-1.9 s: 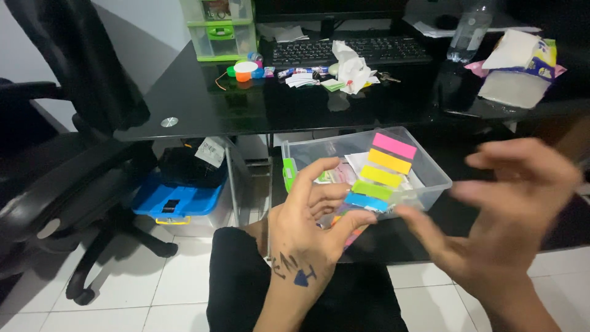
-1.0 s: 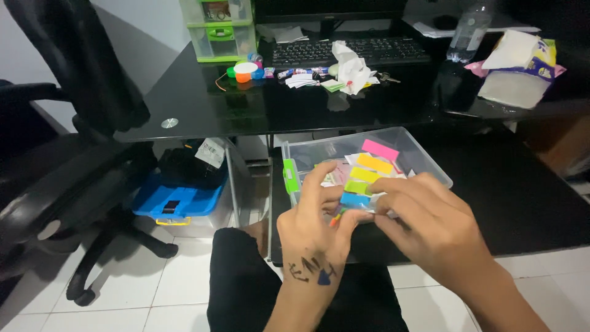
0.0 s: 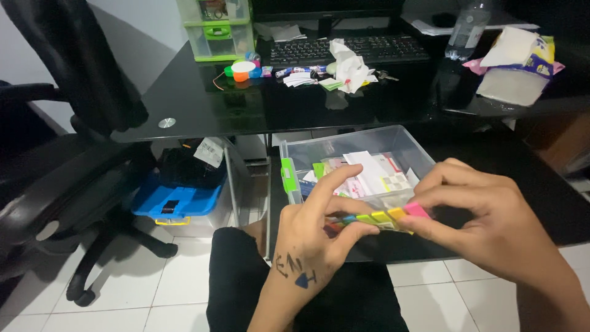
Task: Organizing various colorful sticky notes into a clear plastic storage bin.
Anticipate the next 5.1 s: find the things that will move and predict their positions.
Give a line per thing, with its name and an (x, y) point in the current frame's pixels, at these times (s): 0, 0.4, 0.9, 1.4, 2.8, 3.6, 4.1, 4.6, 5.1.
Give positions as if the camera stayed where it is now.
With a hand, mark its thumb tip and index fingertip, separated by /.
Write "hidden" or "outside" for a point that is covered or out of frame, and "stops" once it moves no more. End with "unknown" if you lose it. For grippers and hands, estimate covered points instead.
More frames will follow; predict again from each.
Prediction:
multicolored sticky index tabs pack: (378, 218) (384, 220) hidden (373, 233) (379, 234) (372, 216) (372, 182) (376, 159) (376, 159)
crumpled white tissue: (349, 67) (349, 67) (349, 67) (349, 67) (349, 67) (349, 67) (349, 67) (349, 67) (352, 50)
left hand: (378, 223)/(356, 167) (380, 226)/(363, 165) (381, 239)/(373, 170) (372, 235)/(362, 174) (379, 225)/(372, 214) (369, 208)/(364, 199) (343, 183)/(342, 161) unknown
right hand: (406, 227)/(407, 208) (406, 229)/(407, 215) (445, 210)/(389, 220) (409, 211)/(390, 218) (390, 236)/(387, 227) (394, 208)/(383, 186) (385, 177)/(395, 163) (337, 42)/(353, 46) (304, 107)/(320, 76)

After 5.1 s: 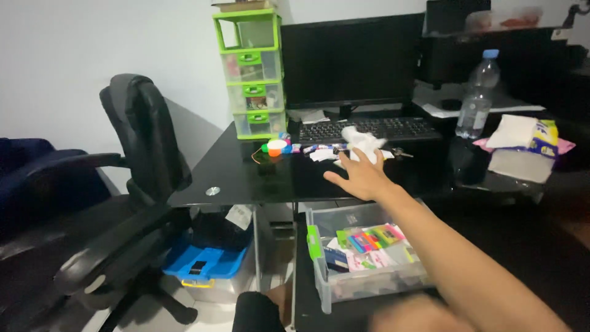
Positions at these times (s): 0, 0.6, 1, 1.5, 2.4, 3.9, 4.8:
pale green sticky note pad: (341, 184) (334, 187) (351, 225) (394, 244) (405, 237) (391, 251) (399, 262)
crumpled white tissue: (364, 144) (348, 159) stops
left hand: (439, 311)/(443, 300) (283, 206)/(281, 202) (340, 237)/(343, 222) (370, 257)/(374, 232) (383, 257)/(388, 251) (373, 251)/(390, 250) (377, 260)/(383, 247)
right hand: (326, 181)/(339, 156) (347, 197)/(335, 184) (383, 240)/(378, 224) (397, 261)/(390, 253) (398, 272)/(404, 244) (397, 276)/(400, 265) (408, 273)/(415, 267)

